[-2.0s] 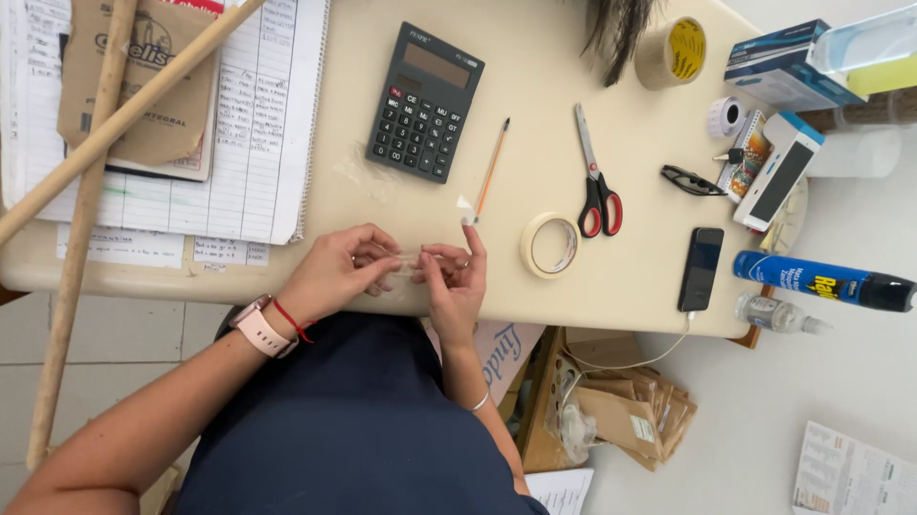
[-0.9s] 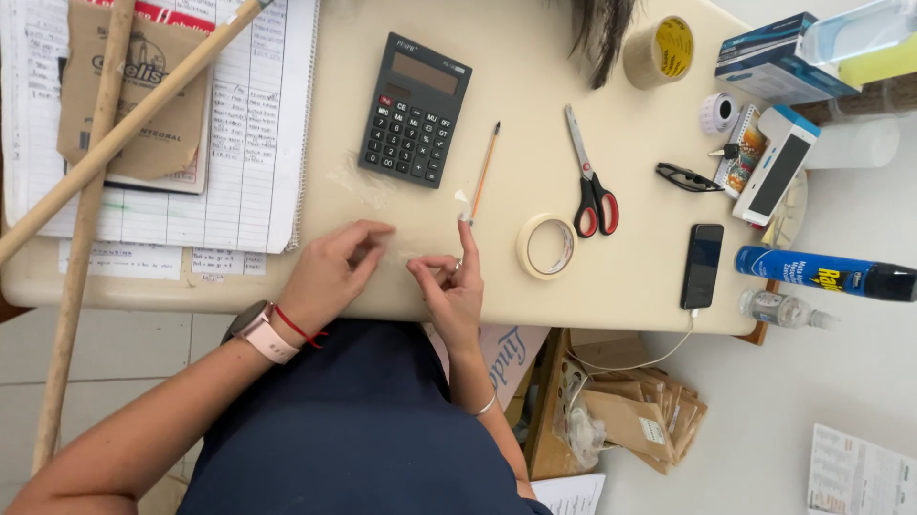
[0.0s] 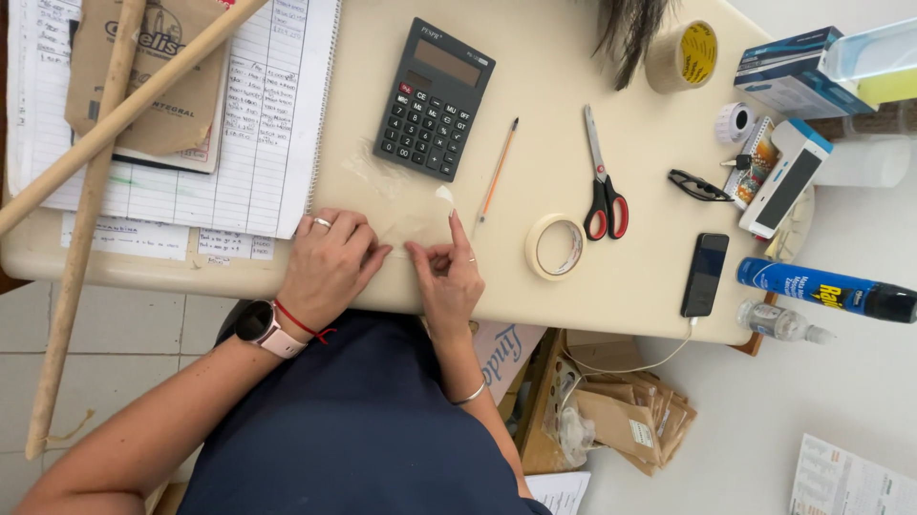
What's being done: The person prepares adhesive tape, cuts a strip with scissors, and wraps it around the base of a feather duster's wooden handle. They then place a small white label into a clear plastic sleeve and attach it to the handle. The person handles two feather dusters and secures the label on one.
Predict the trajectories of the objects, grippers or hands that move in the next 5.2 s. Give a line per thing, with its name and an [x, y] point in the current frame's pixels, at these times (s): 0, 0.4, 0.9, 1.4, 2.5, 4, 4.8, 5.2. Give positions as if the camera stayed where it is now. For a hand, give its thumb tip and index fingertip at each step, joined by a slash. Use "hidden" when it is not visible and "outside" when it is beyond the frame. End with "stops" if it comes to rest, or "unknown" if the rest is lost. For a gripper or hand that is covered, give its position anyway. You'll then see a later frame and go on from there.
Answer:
small clear plastic sleeve: [403, 239] [412, 244] [409, 241] [413, 241] [406, 253] [397, 250] [401, 252] [408, 257]
short white masking tape strip: [446, 196] [455, 196] [458, 183] [471, 191] [450, 213] [437, 255] [446, 248] [451, 229]
left hand: [383, 247]/[368, 248] [402, 289]/[410, 267] [398, 298]/[408, 266] [391, 307]/[407, 266] [382, 310]/[406, 269] [394, 302]/[403, 266] [392, 310]/[399, 268] [402, 288]/[402, 247]
right hand: [410, 243]/[456, 213] [417, 246]/[464, 216] [417, 237]/[465, 202] [415, 243]/[476, 209] [413, 264]/[456, 226] [409, 279]/[438, 258] [405, 279]/[444, 255] [406, 266]/[457, 243]

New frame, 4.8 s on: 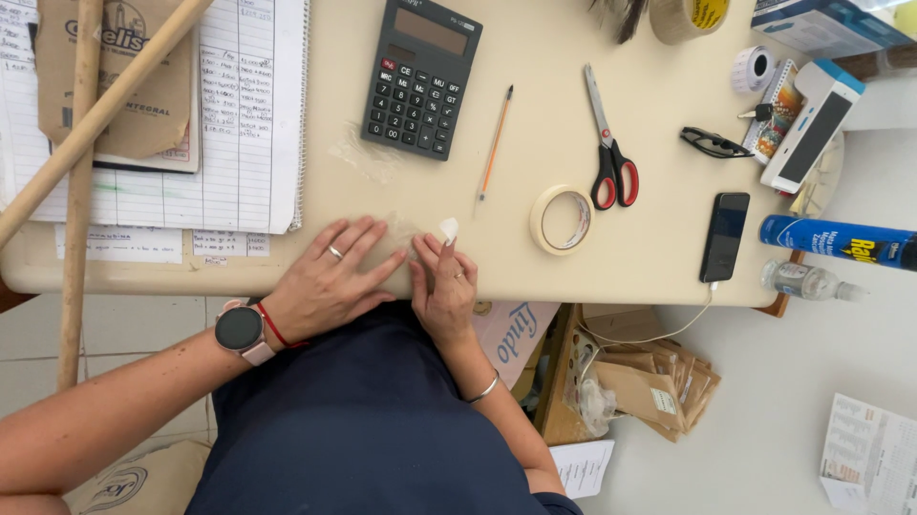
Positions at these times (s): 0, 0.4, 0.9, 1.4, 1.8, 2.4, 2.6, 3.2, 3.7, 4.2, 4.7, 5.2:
small clear plastic sleeve: [403, 235] [410, 240] [412, 236] [417, 232] [421, 235] [410, 225] [409, 225] [408, 224] [410, 228] [412, 230] [363, 165] [363, 165]
small clear plastic sleeve: [362, 159] [362, 159] [362, 159] [362, 159] [362, 159] [362, 159] [362, 159] [362, 159] [362, 159] [362, 159] [362, 159] [381, 189]
short white masking tape strip: [449, 227] [452, 207] [448, 212] [447, 213] [442, 235] [408, 232] [409, 232] [409, 231] [409, 230] [410, 229] [360, 163] [360, 163]
left hand: [399, 294]/[402, 252] [406, 272]/[403, 229] [405, 268]/[405, 225] [414, 306]/[421, 244] [414, 316]/[420, 246] [407, 310]/[419, 244] [403, 305]/[418, 244] [409, 283]/[413, 221] [399, 264]/[404, 208] [395, 256]/[404, 235] [495, 224]/[475, 227] [381, 180]/[386, 175]
right hand: [409, 262]/[446, 234] [409, 249]/[459, 221] [409, 251]/[457, 221] [415, 255]/[455, 227] [442, 262]/[456, 246] [413, 234]/[416, 248] [412, 233]/[416, 250] [413, 237]/[419, 253] [415, 245]/[436, 282] [437, 274]/[442, 290] [350, 327]/[374, 281] [382, 280]/[387, 255]

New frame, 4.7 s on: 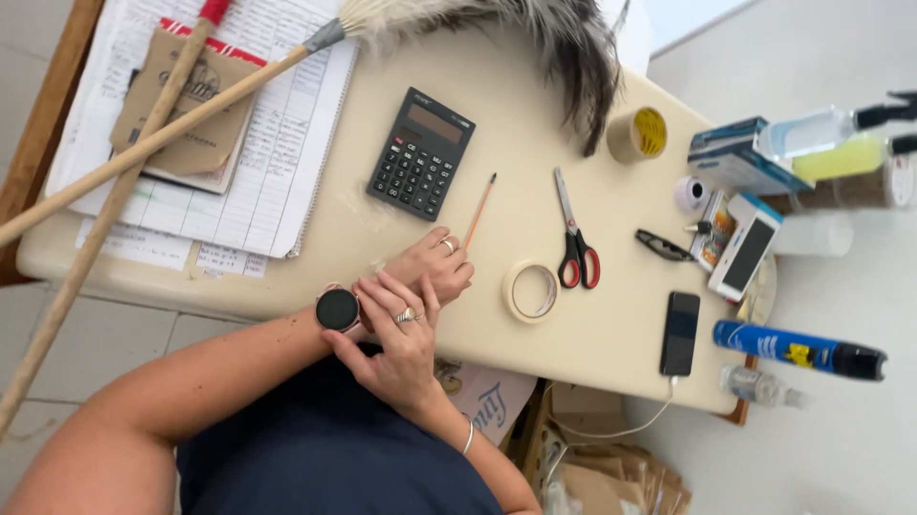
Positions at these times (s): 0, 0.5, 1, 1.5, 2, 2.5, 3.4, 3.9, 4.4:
small clear plastic sleeve: [365, 212] [376, 238] [385, 262] [394, 284] [394, 289] [386, 295] [394, 304] [390, 296] [391, 286]
left hand: [470, 274]/[452, 274] [376, 218]/[380, 214] [368, 198]/[379, 187] [369, 254]/[380, 255] [380, 283]/[383, 282] [372, 291]/[370, 288] [385, 289]/[382, 281] [386, 280]/[380, 260] [386, 271]/[382, 259]
right hand: [324, 329]/[354, 288] [359, 306]/[369, 283] [350, 254]/[367, 219] [414, 285]/[430, 284] [390, 297]/[396, 285] [392, 303]/[383, 302] [393, 309]/[416, 280] [403, 299]/[419, 267] [404, 292]/[408, 283]

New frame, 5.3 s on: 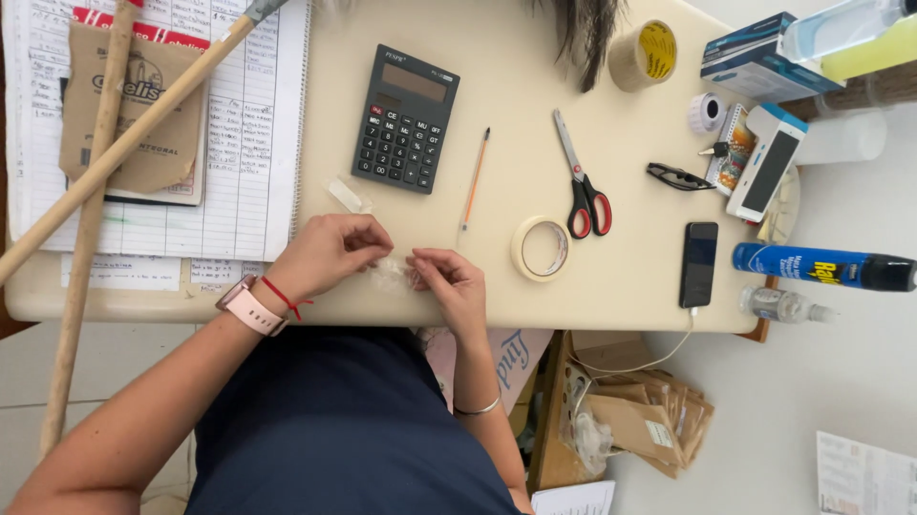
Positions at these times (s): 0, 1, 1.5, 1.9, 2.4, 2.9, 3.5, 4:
cream masking tape roll: [540, 248] [540, 248] [540, 248] [540, 248] [540, 248] [540, 248] [540, 248] [485, 242]
left hand: [383, 254]/[392, 247] [355, 276]/[378, 258] [380, 278]/[387, 264] [372, 269]/[379, 258] [374, 253]/[374, 248] [382, 254]/[373, 252] [386, 320]/[401, 273] [415, 228]/[419, 168]
right hand: [415, 263]/[416, 249] [407, 283]/[400, 263] [389, 286]/[395, 267] [407, 271]/[415, 259] [408, 265]/[417, 248] [410, 264]/[420, 248] [445, 261]/[452, 249] [473, 283]/[481, 269]

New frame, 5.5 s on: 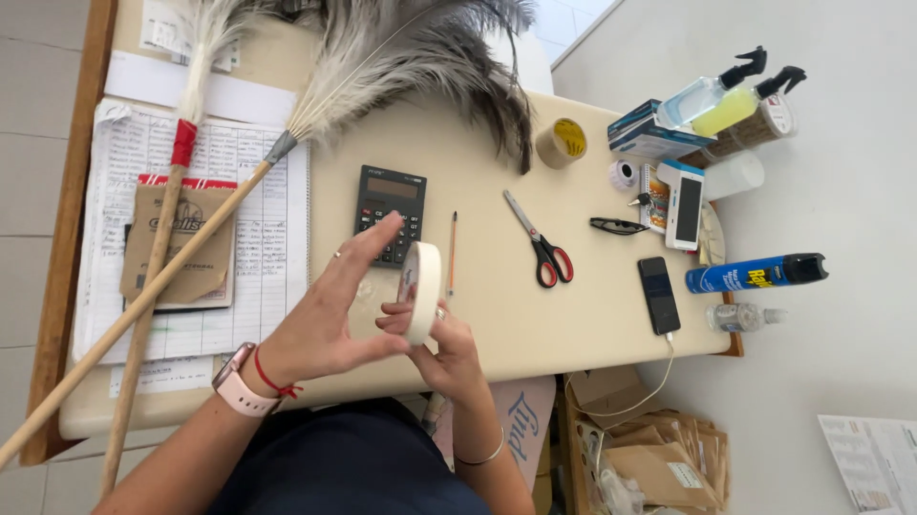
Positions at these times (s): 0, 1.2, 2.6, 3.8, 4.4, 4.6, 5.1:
red and black scissors: [539, 243] [539, 243] [539, 243] [537, 241] [556, 318] [535, 312] [542, 285]
cream masking tape roll: [418, 293] [419, 328] [425, 309] [488, 277] [496, 267] [498, 264] [504, 257]
left hand: [418, 350]/[400, 222] [428, 385]/[403, 252] [387, 315]/[382, 314] [504, 250]/[511, 245] [510, 253]/[518, 251] [512, 254]/[522, 252] [526, 208]/[528, 211]
right hand: [391, 346]/[385, 327] [406, 391]/[397, 355] [397, 345]/[410, 339] [553, 282]/[562, 267] [542, 368]/[565, 341] [527, 360]/[561, 333] [543, 322]/[571, 308]

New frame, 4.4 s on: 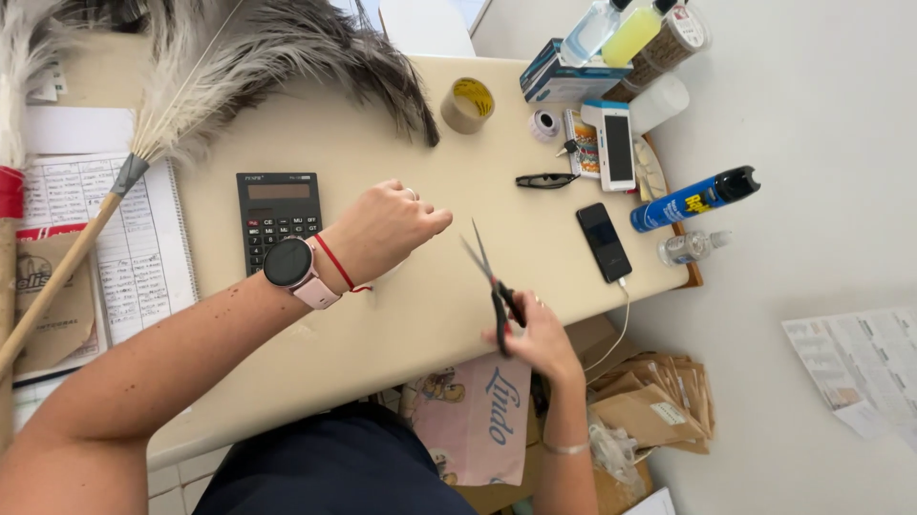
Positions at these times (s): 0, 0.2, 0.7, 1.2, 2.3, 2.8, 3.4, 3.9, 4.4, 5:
red and black scissors: [496, 288] [467, 287] [473, 257] [519, 233] stops
cream masking tape roll: [405, 250] [409, 247] [418, 238] [473, 200] [478, 85] [559, 96] [548, 102] stops
brown packing tape roll: [467, 106] [467, 106] [467, 106] [467, 106] [470, 102] [552, 108] [537, 112] stops
small clear plastic sleeve: hidden hidden hidden [297, 312] [297, 312] [297, 312] [297, 312] [297, 312] [297, 312] [317, 335]
short white masking tape strip: hidden hidden [406, 200] [196, 263] hidden hidden hidden hidden [361, 334] [330, 308]
left hand: [420, 232]/[424, 228] [422, 233]/[429, 229] [401, 182]/[404, 185] [171, 251]/[168, 250] unknown
right hand: [484, 341]/[506, 309] [461, 338]/[494, 303] [474, 296]/[504, 275] [521, 262]/[541, 253] [464, 111]/[467, 92] [540, 127]/[542, 114] [385, 209]/[393, 179] [325, 351]/[328, 337] [363, 341]/[376, 342] [326, 370]/[340, 313]

